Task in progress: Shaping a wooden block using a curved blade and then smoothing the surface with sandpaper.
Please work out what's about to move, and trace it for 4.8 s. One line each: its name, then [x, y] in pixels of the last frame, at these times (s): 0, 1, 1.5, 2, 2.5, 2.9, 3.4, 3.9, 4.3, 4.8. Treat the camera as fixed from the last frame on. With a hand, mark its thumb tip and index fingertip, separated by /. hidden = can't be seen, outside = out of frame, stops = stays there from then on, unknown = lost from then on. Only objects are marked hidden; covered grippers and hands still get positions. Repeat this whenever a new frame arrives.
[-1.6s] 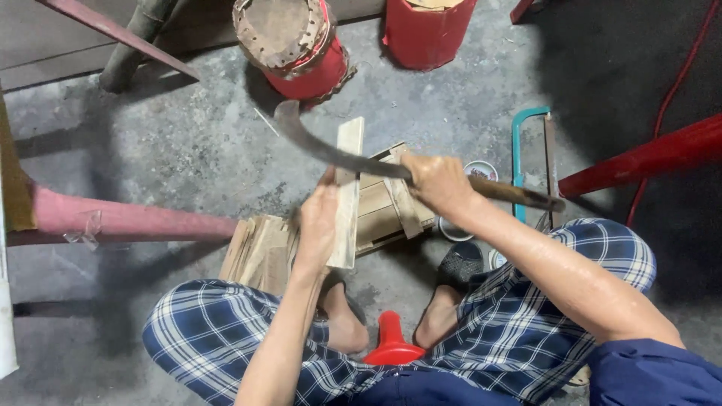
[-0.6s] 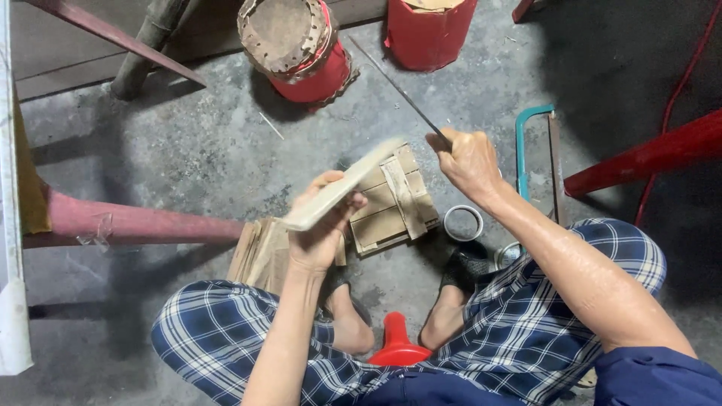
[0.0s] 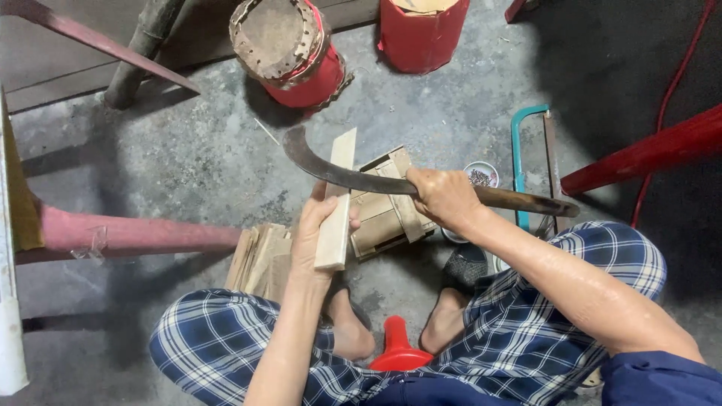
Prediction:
curved blade with wooden handle: [397, 186] [392, 190] [402, 166] [406, 150] [414, 159] [400, 182] [402, 165] [407, 149] [410, 154] [410, 156]
pale flat wooden slat: [337, 200] [338, 196] [350, 204] [354, 210] [348, 203] [348, 197] [354, 206] stops
left hand: [333, 200]/[327, 175] [331, 194]/[337, 187] [341, 197]/[335, 171] [347, 202]/[337, 170] [345, 193]/[365, 170] [338, 192]/[360, 184] [344, 192]/[356, 177] stops
right hand: [418, 187]/[417, 183] [414, 185]/[412, 183] [411, 173]/[422, 173] [427, 164]/[426, 162] [429, 165]/[433, 169] [421, 182]/[421, 180] [421, 166]/[423, 170] [424, 156]/[430, 161] [427, 159]/[434, 161] [427, 162]/[433, 161]

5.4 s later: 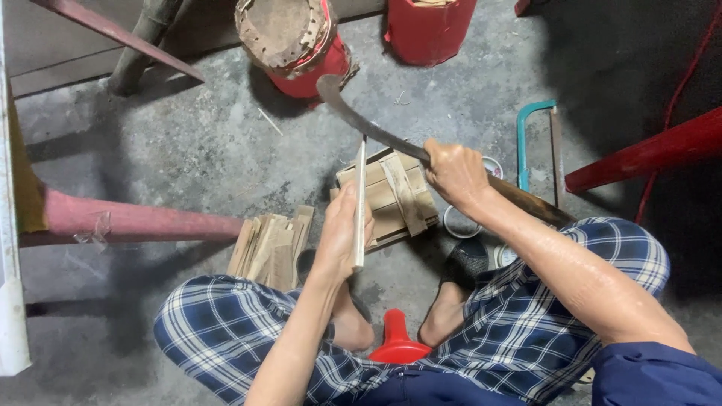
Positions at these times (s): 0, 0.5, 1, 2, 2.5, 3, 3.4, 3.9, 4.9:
curved blade with wooden handle: [414, 152] [401, 169] [409, 155] [421, 142] [400, 162] [391, 175] [421, 142] [410, 164] [410, 164]
pale flat wooden slat: [361, 197] [347, 192] [356, 219] [384, 212] [345, 197] [340, 194] [344, 180] stops
left hand: [350, 188]/[363, 173] [334, 186]/[334, 169] [351, 203]/[341, 180] [384, 236]/[386, 205] [337, 212]/[347, 192] [335, 209]/[334, 183] [324, 199]/[344, 179] [337, 200]/[367, 179] [335, 196]/[342, 178]
right hand: [430, 159]/[434, 158] [423, 178]/[421, 176] [422, 168]/[424, 167] [411, 155]/[414, 166] [418, 172]/[414, 170] [413, 176]/[413, 171] [436, 160]/[437, 164] [424, 165]/[427, 170] [425, 164]/[432, 167]

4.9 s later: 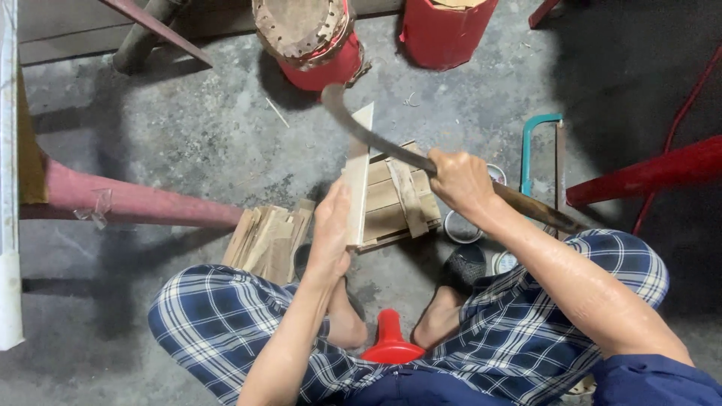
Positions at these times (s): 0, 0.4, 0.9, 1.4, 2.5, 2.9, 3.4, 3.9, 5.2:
curved blade with wooden handle: [420, 161] [427, 141] [426, 149] [426, 152] [427, 144] [442, 131] [445, 131] [437, 140] [420, 160]
pale flat wooden slat: [357, 176] [366, 180] [370, 178] [373, 175] [373, 182] [371, 177] [365, 173] stops
left hand: [346, 187]/[353, 169] [351, 189]/[356, 167] [356, 187]/[361, 168] [355, 186]/[363, 168] [358, 187]/[383, 170] [357, 189]/[390, 183] [338, 179]/[385, 175] [352, 187]/[360, 164] [369, 189]/[353, 151]
right hand: [435, 163]/[442, 166] [442, 154]/[446, 156] [444, 158]/[445, 158] [443, 155]/[444, 155] [440, 156]/[441, 158] [456, 142]/[457, 151] [440, 134]/[455, 161] [436, 145]/[451, 163] [437, 166]/[440, 163]

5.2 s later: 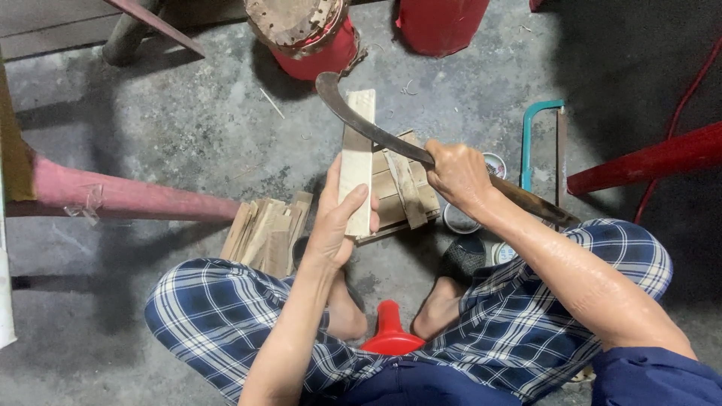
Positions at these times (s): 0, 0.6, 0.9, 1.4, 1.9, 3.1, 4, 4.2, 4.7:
curved blade with wooden handle: [415, 155] [413, 152] [412, 150] [417, 141] [411, 154] [443, 117] [400, 183] [400, 180] [386, 191]
pale flat wooden slat: [358, 164] [360, 168] [361, 169] [368, 173] [362, 170] [376, 172] [357, 165] [355, 169] [347, 173]
left hand: [364, 185]/[347, 147] [368, 192]/[350, 153] [371, 193]/[351, 153] [375, 196]/[357, 157] [361, 192]/[351, 160] [358, 187]/[364, 163] [352, 190]/[357, 196] [348, 187]/[354, 199] [337, 196]/[347, 203]
right hand: [433, 160]/[435, 158] [433, 159]/[433, 157] [432, 156]/[432, 154] [433, 154]/[431, 154] [432, 162]/[432, 158] [449, 133]/[455, 143] [429, 189]/[422, 178] [425, 178]/[423, 175] [417, 175]/[410, 172]

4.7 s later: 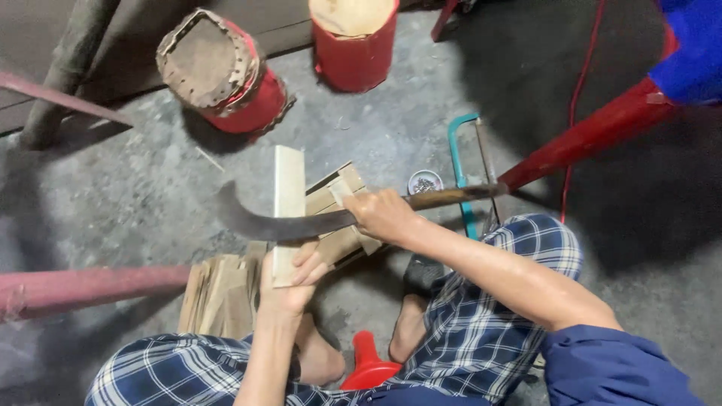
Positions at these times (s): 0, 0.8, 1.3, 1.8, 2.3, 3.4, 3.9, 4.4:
curved blade with wooden handle: [336, 220] [347, 199] [350, 177] [349, 196] [350, 193] [353, 167] [364, 151] [370, 150]
pale flat wooden slat: [289, 213] [298, 218] [299, 216] [299, 218] [302, 215] [297, 250] [331, 235] [320, 220]
left hand: [284, 237]/[295, 242] [286, 235]/[298, 246] [284, 226]/[299, 249] [287, 224]/[306, 242] [290, 224]/[307, 242] [325, 223]/[310, 209] [313, 239]/[322, 208] [307, 231]/[317, 211]
right hand: [363, 198]/[355, 197] [366, 201]/[361, 195] [368, 182]/[369, 180] [368, 189]/[372, 187] [368, 183]/[369, 184] [339, 187]/[345, 195] [346, 173]/[363, 185] [360, 160]/[381, 178]

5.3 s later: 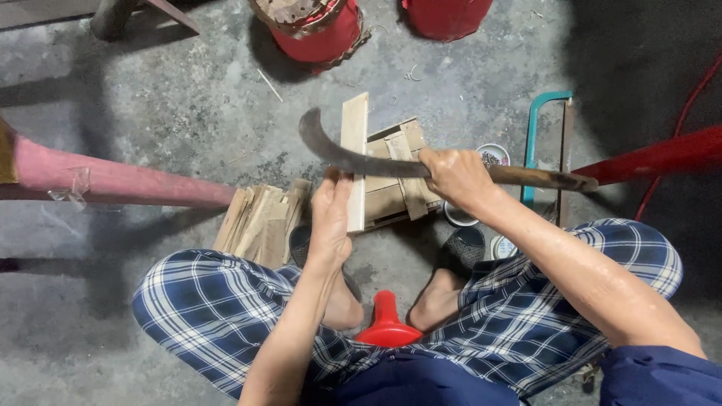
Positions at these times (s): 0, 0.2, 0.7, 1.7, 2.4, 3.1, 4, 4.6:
curved blade with wooden handle: [411, 169] [411, 162] [417, 145] [412, 150] [415, 146] [425, 133] [423, 130] [410, 154]
pale flat wooden slat: [355, 158] [356, 168] [363, 168] [365, 163] [364, 167] [368, 166] [371, 169] [362, 164]
left hand: [347, 176]/[346, 161] [347, 177]/[342, 161] [356, 179]/[349, 160] [351, 174]/[360, 155] [352, 178]/[348, 157] [358, 180]/[355, 156] [356, 182]/[351, 161] [344, 181]/[345, 162]
right hand: [430, 165]/[433, 163] [433, 163]/[436, 162] [438, 152]/[442, 154] [432, 153]/[435, 153] [438, 146]/[442, 146] [443, 141]/[446, 141] [442, 137]/[445, 142] [437, 141]/[443, 143]

